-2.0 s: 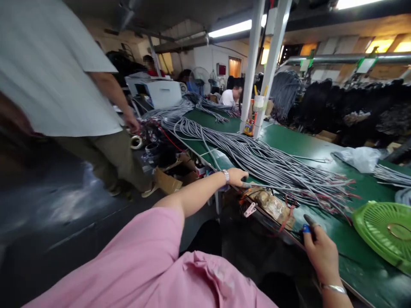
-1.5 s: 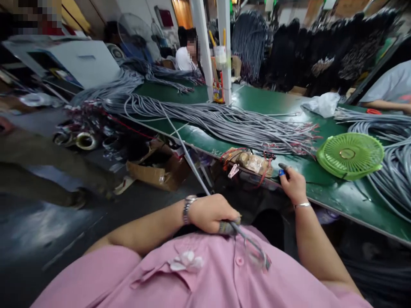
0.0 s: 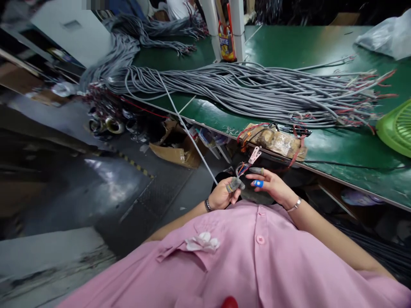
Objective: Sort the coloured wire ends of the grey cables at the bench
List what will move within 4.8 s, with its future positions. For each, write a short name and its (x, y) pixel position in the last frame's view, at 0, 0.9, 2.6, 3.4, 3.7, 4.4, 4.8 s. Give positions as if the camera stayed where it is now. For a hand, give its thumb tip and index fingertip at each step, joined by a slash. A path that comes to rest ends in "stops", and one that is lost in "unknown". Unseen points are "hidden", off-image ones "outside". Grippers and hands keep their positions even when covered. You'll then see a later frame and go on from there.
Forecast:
black snips with red strap: (301, 131) (301, 131) (301, 131) (307, 132) (322, 135) (347, 136) (347, 136)
left hand: (239, 181)/(242, 187) (246, 192)/(246, 199) (229, 177)/(232, 178) (242, 188)/(243, 183) (228, 183)/(228, 179) (226, 172)/(226, 172) (219, 170)/(219, 171)
right hand: (256, 182)/(252, 170) (250, 183)/(248, 174) (240, 216)/(242, 216) (313, 143)/(308, 139) (328, 142)/(325, 142) (282, 126)/(283, 124) (284, 125)/(289, 118)

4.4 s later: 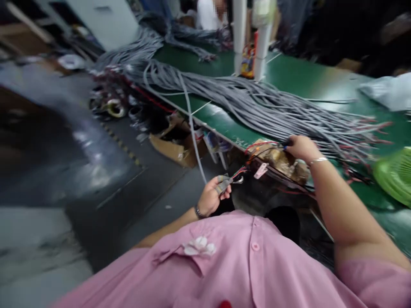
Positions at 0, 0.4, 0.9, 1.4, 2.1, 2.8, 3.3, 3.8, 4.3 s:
grey cable with coloured wire ends: (192, 128) (193, 129) (196, 121) (197, 128) (190, 134) (197, 128) (198, 128) (198, 135) (191, 133)
flat dark metal blade: (287, 143) (289, 140) (292, 136) (284, 156) (267, 202) (248, 210) (250, 194) (249, 207) (275, 198)
left hand: (229, 183)/(228, 183) (222, 180)/(221, 180) (216, 176)/(220, 177) (234, 184)/(238, 180) (244, 199)/(248, 197) (233, 188)/(236, 186) (233, 187)/(235, 186) (246, 198)/(248, 193) (236, 191)/(234, 195)
right hand: (286, 148)/(288, 146) (288, 147)/(293, 142) (289, 139)/(297, 135) (305, 136)/(308, 130) (279, 210)/(275, 203) (264, 210)/(263, 217) (260, 202)/(258, 204) (255, 197)/(257, 202) (278, 195)/(270, 193)

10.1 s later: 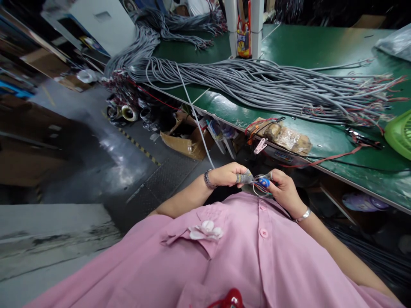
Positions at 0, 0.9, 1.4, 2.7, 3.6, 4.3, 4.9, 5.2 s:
left hand: (254, 181)/(248, 186) (257, 184)/(254, 186) (257, 183)/(253, 186) (254, 166)/(251, 164) (226, 167)/(232, 171) (262, 196)/(261, 197) (251, 181)/(254, 178) (251, 178)/(253, 175)
right hand: (263, 180)/(268, 188) (269, 180)/(271, 185) (266, 181)/(271, 187) (257, 178)/(258, 170) (272, 167)/(273, 171) (265, 174)/(269, 179) (277, 182)/(272, 182) (253, 188)/(258, 193)

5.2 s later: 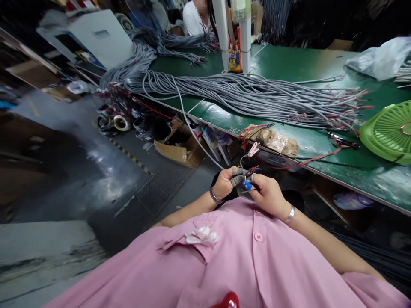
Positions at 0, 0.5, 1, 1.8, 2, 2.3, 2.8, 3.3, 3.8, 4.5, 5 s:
grey cable with coloured wire ends: (188, 125) (186, 124) (185, 123) (183, 117) stops
left hand: (245, 178)/(247, 175) (242, 173)/(242, 171) (235, 171)/(237, 169) (243, 158)/(243, 155) (244, 157)/(245, 155) (246, 160)/(246, 160) (243, 165)/(244, 164) (236, 172)/(237, 173) (234, 174)/(235, 174) (231, 171)/(232, 170) (245, 166)/(245, 165)
right hand: (247, 187)/(252, 192) (241, 194)/(246, 199) (251, 193)/(252, 198) (257, 145)/(256, 155) (261, 145)/(255, 155) (259, 140)/(254, 151) unknown

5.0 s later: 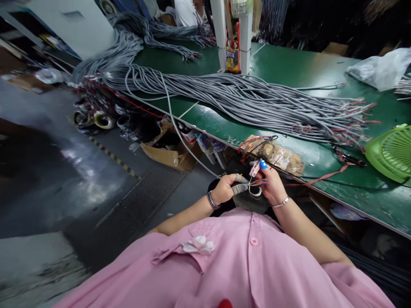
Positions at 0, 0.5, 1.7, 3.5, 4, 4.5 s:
left hand: (247, 189)/(246, 185) (237, 203)/(236, 200) (243, 190)/(244, 185) (237, 186)/(235, 178) (244, 190)/(241, 179) (233, 194)/(233, 184)
right hand: (262, 161)/(258, 171) (268, 166)/(256, 173) (267, 161)/(257, 172) (250, 177)/(251, 185) stops

